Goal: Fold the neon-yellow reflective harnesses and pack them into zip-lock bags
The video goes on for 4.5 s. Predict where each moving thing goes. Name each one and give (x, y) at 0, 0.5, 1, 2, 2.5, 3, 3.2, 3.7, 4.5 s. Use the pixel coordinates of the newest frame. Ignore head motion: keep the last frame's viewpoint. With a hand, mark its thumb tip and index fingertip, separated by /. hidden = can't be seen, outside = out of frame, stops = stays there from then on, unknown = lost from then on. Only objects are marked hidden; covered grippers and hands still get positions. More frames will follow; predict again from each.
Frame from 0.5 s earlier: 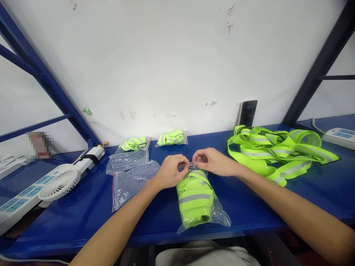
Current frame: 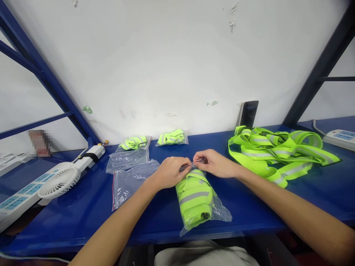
zip-lock bag with folded neon-yellow harness: (196, 197) (195, 198) (198, 198) (210, 183) (213, 156) (209, 136) (200, 134) stops
neon-yellow reflective harness with black buckle: (272, 154) (272, 154) (272, 154) (272, 154) (272, 154) (272, 154) (272, 154) (272, 154) (266, 149)
left hand: (190, 168)/(191, 170) (187, 167)/(186, 169) (191, 166)/(190, 171) (183, 158)/(176, 166) (179, 156)/(178, 159) (178, 162)/(176, 160) (172, 160)/(166, 153) (171, 160)/(167, 156) (179, 166)/(188, 171)
right hand: (195, 165)/(197, 168) (195, 162)/(196, 165) (194, 166)/(196, 168) (211, 145)/(222, 152) (223, 125)/(224, 132) (214, 143)/(217, 135) (210, 147)/(213, 135) (209, 148)/(209, 137) (241, 122)/(237, 120)

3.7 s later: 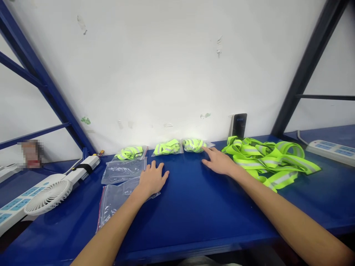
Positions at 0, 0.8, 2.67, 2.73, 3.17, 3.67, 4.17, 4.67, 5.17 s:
neon-yellow reflective harness with black buckle: (263, 160) (251, 161) (171, 177) (171, 177) (171, 177) (173, 181) (182, 177) stops
left hand: (167, 170)/(163, 166) (175, 176)/(183, 181) unknown
right hand: (204, 158)/(203, 147) (231, 134)/(228, 132) (214, 169)/(209, 171) (209, 169)/(205, 171) (195, 174)/(186, 171) (200, 183)/(193, 187) (207, 159)/(206, 161) (177, 164)/(168, 144) (204, 143)/(197, 137)

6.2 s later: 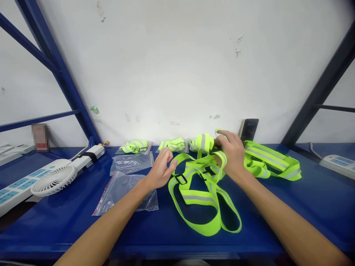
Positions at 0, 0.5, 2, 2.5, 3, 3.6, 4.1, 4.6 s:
neon-yellow reflective harness with black buckle: (202, 177) (197, 186) (200, 167) (198, 135) (190, 180) (191, 170) (186, 168) (190, 166)
left hand: (175, 159)/(169, 164) (182, 176)/(191, 157) (170, 155)/(176, 145) (171, 157)/(175, 147) (180, 165)/(182, 146) (172, 146)/(165, 150) (176, 118)/(168, 135) (184, 145)/(175, 127)
right hand: (217, 147)/(216, 146) (197, 160)/(188, 161) (198, 115)/(197, 106) (196, 83)/(195, 70) (189, 166)/(174, 155) (202, 156)/(192, 148) (194, 155)/(190, 144) (201, 137)/(195, 132)

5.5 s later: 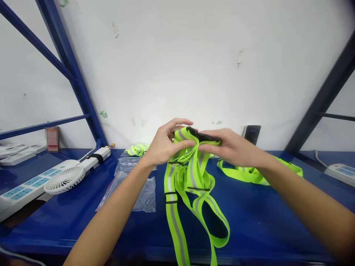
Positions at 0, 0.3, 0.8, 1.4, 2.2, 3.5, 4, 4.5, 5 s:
neon-yellow reflective harness with black buckle: (191, 181) (217, 168) (210, 137) (215, 144) (192, 183) (188, 189) (190, 185) (209, 119) (185, 155)
right hand: (199, 148)/(187, 137) (220, 110)/(208, 98) (232, 68)/(229, 70) (262, 84)/(261, 89) (207, 132)/(197, 133) (185, 150)/(196, 146) (194, 144)/(195, 137) (253, 75)/(240, 73) (198, 122)/(198, 132)

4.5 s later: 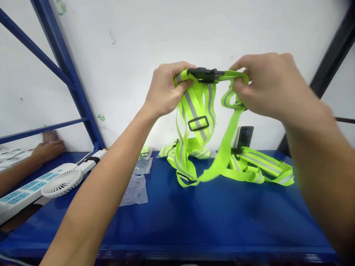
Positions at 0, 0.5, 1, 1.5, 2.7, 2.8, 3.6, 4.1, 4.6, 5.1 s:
neon-yellow reflective harness with black buckle: (201, 122) (180, 156) (180, 171) (179, 172) (188, 183) (188, 183) (186, 172) (184, 172) (181, 181) (181, 180)
left hand: (194, 85)/(200, 77) (182, 120)/(184, 119) (185, 140)/(174, 124) (177, 138)/(183, 136) (199, 162)/(196, 160) (199, 162)/(197, 163) (195, 164)/(199, 158) (201, 167)/(200, 159) unknown
right hand: (239, 82)/(228, 80) (191, 125)/(192, 134) (187, 147)/(178, 139) (194, 146)/(183, 136) (203, 156)/(196, 150) (202, 157)/(195, 150) (185, 142)/(181, 124) (192, 138)/(187, 138) (188, 174)/(177, 155) (187, 179)/(182, 156)

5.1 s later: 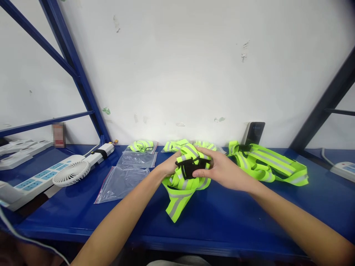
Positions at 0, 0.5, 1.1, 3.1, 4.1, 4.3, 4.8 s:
neon-yellow reflective harness with black buckle: (186, 174) (191, 175) (197, 165) (191, 164) (185, 186) (193, 186) (194, 187)
left hand: (196, 160)/(198, 157) (202, 169)/(206, 166) (207, 178)/(208, 168) (183, 139)/(195, 136) (193, 157)/(203, 154) (194, 159)/(204, 155) (187, 155)/(204, 157)
right hand: (193, 174)/(188, 151) (208, 169)/(202, 157) (218, 143)/(223, 145) (203, 148)/(201, 137) (212, 161)/(203, 146) (210, 152)/(202, 144) (208, 162)/(202, 154)

